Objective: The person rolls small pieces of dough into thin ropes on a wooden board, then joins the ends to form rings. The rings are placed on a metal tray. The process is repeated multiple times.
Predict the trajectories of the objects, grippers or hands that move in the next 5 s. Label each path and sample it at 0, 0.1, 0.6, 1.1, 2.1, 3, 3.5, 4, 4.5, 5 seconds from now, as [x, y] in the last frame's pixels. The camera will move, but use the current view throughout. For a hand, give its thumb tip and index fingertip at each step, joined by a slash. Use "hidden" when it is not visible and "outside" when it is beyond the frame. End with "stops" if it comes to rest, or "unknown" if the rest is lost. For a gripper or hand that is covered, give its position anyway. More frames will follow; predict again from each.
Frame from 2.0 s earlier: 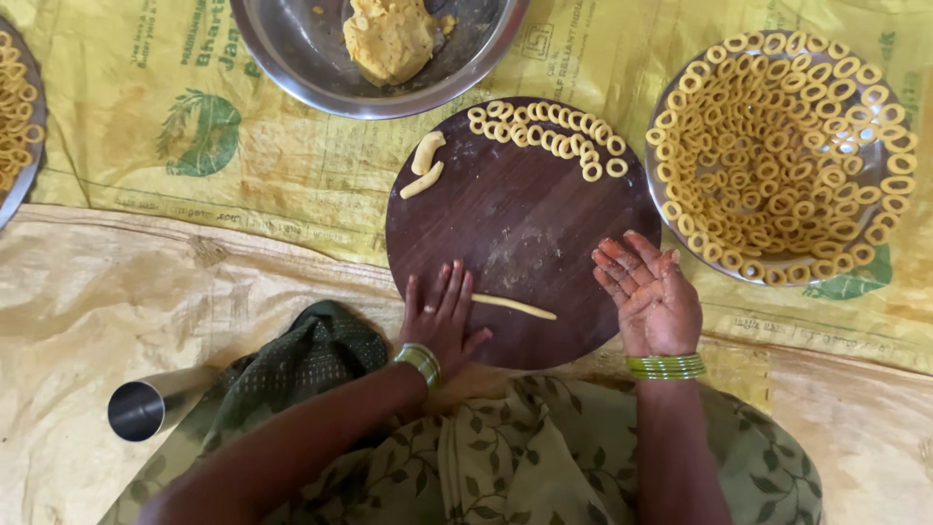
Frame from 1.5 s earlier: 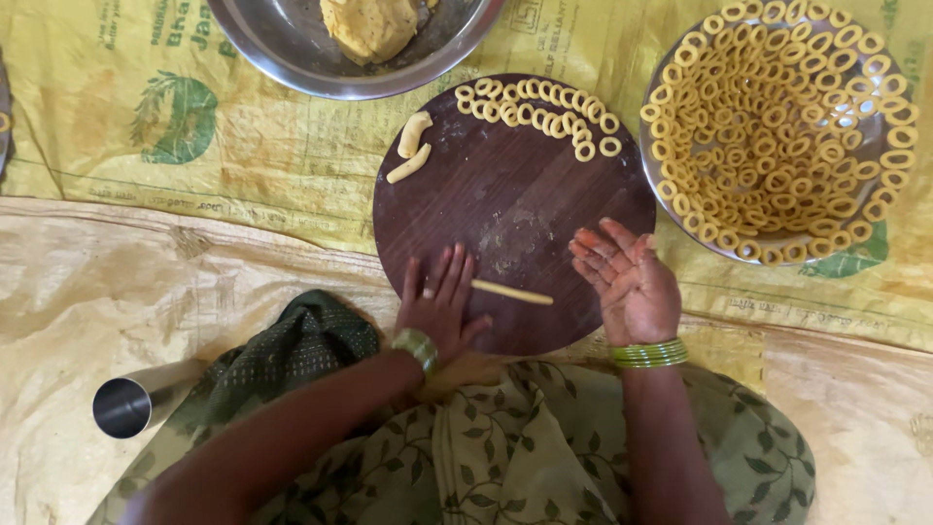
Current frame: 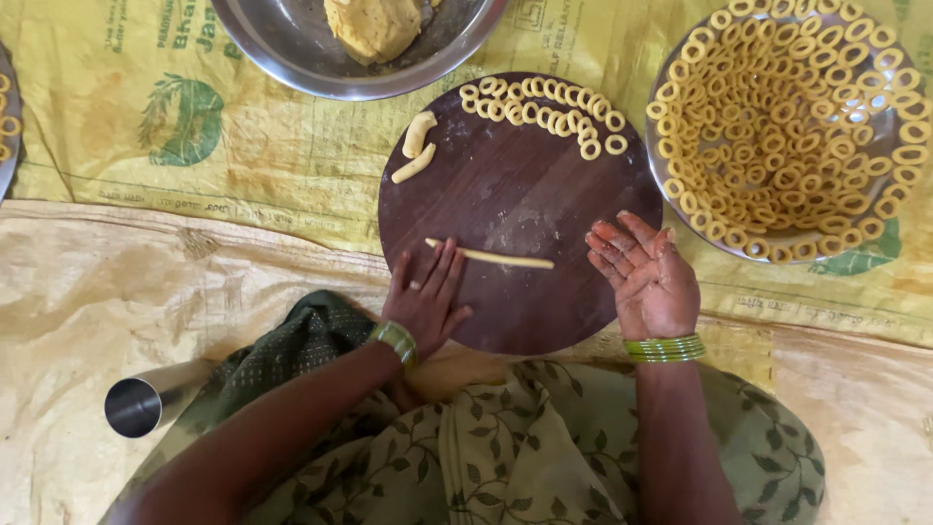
thin dough rope: [490, 257] [497, 243] [492, 268] [494, 227] [489, 261] [486, 250] [498, 220] [487, 255] [489, 225] [500, 227]
left hand: [472, 305]/[460, 251] [485, 273]/[468, 217] [474, 329]/[455, 269] [492, 251]/[468, 188] [470, 313]/[457, 255] [503, 312]/[492, 248] [528, 238]/[510, 173] [520, 335]/[511, 266] [535, 274]/[526, 209] [576, 289]/[564, 218]
right hand: [674, 233]/[624, 220] [673, 230]/[623, 219] [668, 234]/[619, 222] [676, 234]/[627, 222] [673, 232]/[624, 221] [671, 231]/[622, 221] [675, 234]/[624, 221] [791, 272]/[724, 235] [772, 253]/[710, 225] [762, 254]/[703, 226]

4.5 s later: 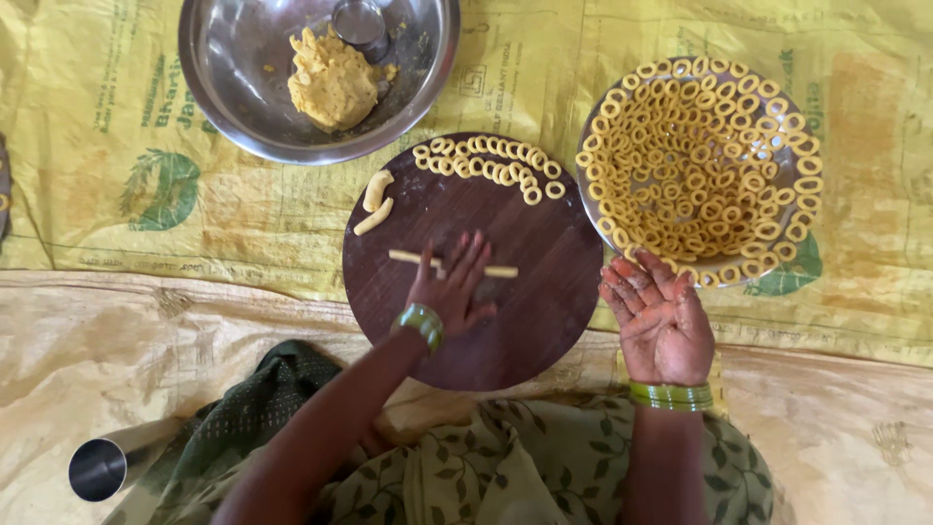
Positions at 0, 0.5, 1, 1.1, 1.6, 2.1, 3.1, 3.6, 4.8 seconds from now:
thin dough rope: [453, 264] [463, 266] [464, 296] [469, 294] [487, 265] [505, 285] [516, 283] [524, 286] [496, 261]
left hand: [497, 308]/[487, 249] [535, 320]/[521, 256] [525, 383]/[517, 318] [531, 376]/[524, 310] [574, 311]/[553, 250] [482, 294]/[436, 252] [476, 305]/[423, 261] [486, 321]/[435, 264] [447, 310]/[442, 276]
right hand: [694, 279]/[642, 256] [685, 280]/[636, 257] [682, 274]/[633, 256] [676, 274]/[629, 257] [661, 266]/[624, 254] [549, 306]/[555, 276] [549, 303]/[547, 278] [546, 297]/[553, 261] [461, 333]/[470, 270]

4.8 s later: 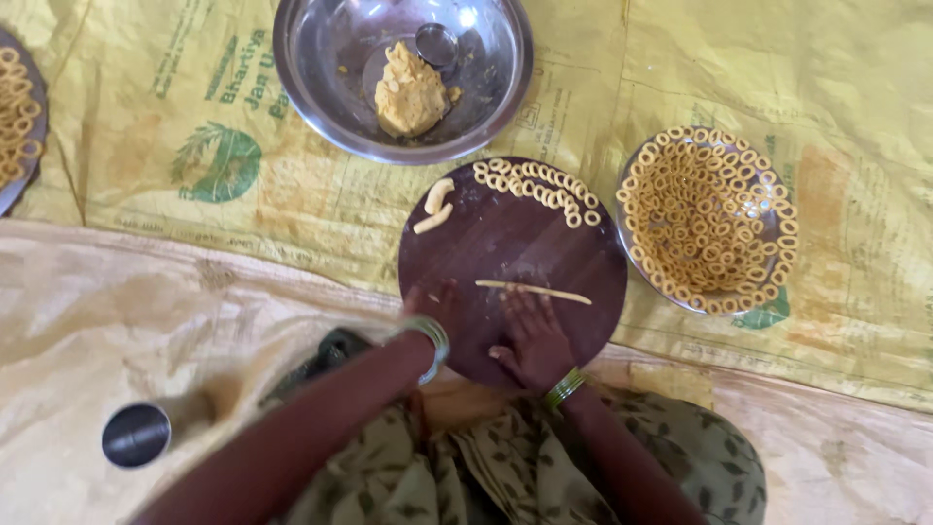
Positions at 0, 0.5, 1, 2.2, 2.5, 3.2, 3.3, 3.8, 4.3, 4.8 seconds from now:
thin dough rope: [534, 289] [516, 280] [518, 271] [509, 288] [505, 297] [493, 308] [495, 308] [501, 305] [506, 293] [511, 294]
left hand: [455, 326]/[451, 293] [432, 312]/[434, 278] [434, 306]/[434, 268] [423, 307]/[427, 267] [418, 308]/[428, 265] [415, 303]/[424, 262] [414, 301]/[425, 260] [442, 361]/[424, 261] [436, 334]/[425, 273] [416, 305]/[430, 261]
right hand: [489, 347]/[507, 292] [446, 313]/[472, 259] [447, 287]/[472, 236] [460, 310]/[470, 259] [445, 330]/[460, 275] [481, 344]/[491, 283] [460, 362]/[464, 302] [455, 359]/[462, 294] [462, 316]/[473, 255] [464, 307]/[484, 251]

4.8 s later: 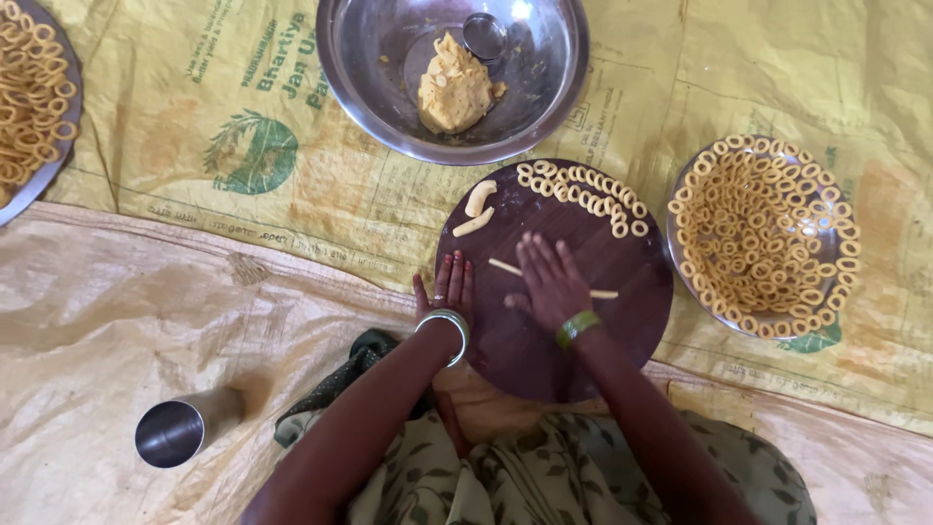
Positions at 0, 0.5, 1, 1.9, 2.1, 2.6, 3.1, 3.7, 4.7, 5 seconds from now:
thin dough rope: [553, 286] [543, 313] [548, 291] [551, 298] [551, 304] [554, 303] [548, 308] [547, 309] [561, 280] [552, 317]
left hand: [454, 298]/[468, 253] [474, 329]/[462, 260] [467, 298]/[470, 238] [492, 356]/[468, 258] [484, 338]/[470, 258] [456, 311]/[466, 267] [459, 302]/[464, 256] [472, 316]/[464, 254] [488, 369]/[467, 267] [463, 304]/[470, 245]
right hand: [504, 300]/[523, 242] [492, 363]/[502, 302] [477, 335]/[486, 279] [516, 345]/[538, 284] [515, 350]/[534, 294] [509, 363]/[536, 307] [509, 363]/[528, 303] [503, 369]/[518, 307] [498, 291]/[514, 238] [477, 356]/[485, 295]

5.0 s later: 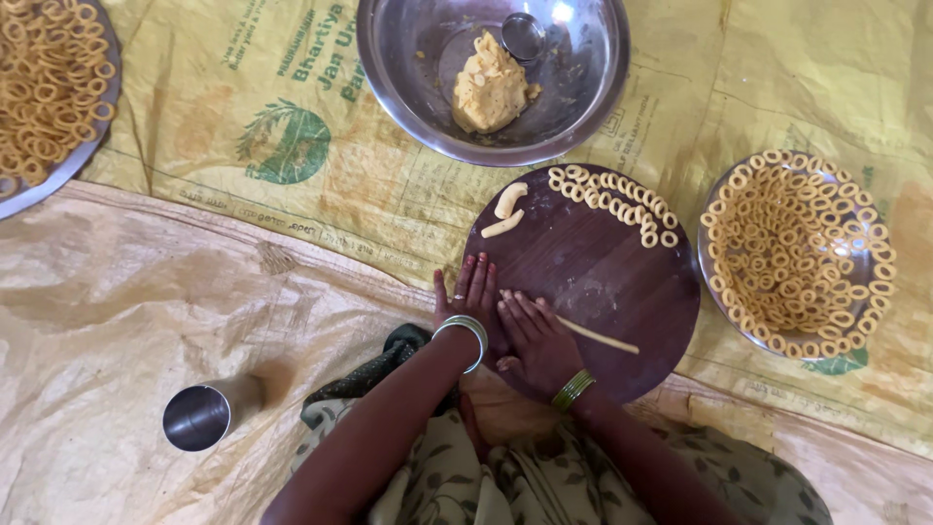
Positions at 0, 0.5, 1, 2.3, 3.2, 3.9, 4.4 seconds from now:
thin dough rope: [573, 327] [578, 303] [565, 321] [574, 300] [572, 324] [567, 320] [573, 333]
left hand: [482, 308]/[494, 251] [494, 371]/[491, 263] [494, 368]/[490, 260] [485, 355]/[482, 262] [493, 376]/[487, 264] [497, 372]/[487, 260] [507, 299]/[503, 298]
right hand: [495, 362]/[506, 301] [502, 330]/[507, 275] [515, 367]/[524, 302] [543, 333]/[559, 270] [551, 388]/[564, 318] [548, 387]/[557, 322] [668, 345]/[682, 302]

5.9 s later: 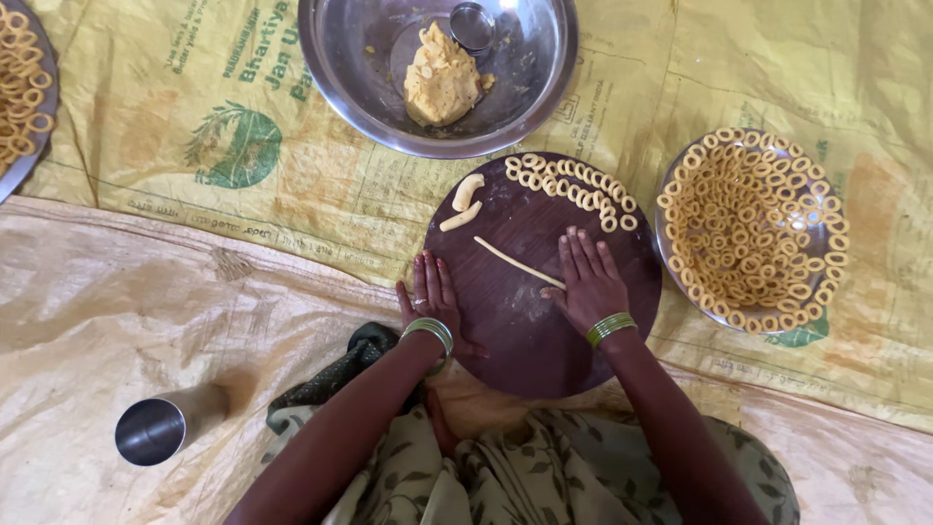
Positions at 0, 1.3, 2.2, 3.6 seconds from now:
thin dough rope: [542, 276] [540, 273] [528, 290] [551, 269]
right hand: [541, 290]/[564, 238] [541, 307]/[573, 249] [532, 356]/[552, 296] [573, 318]/[596, 261]

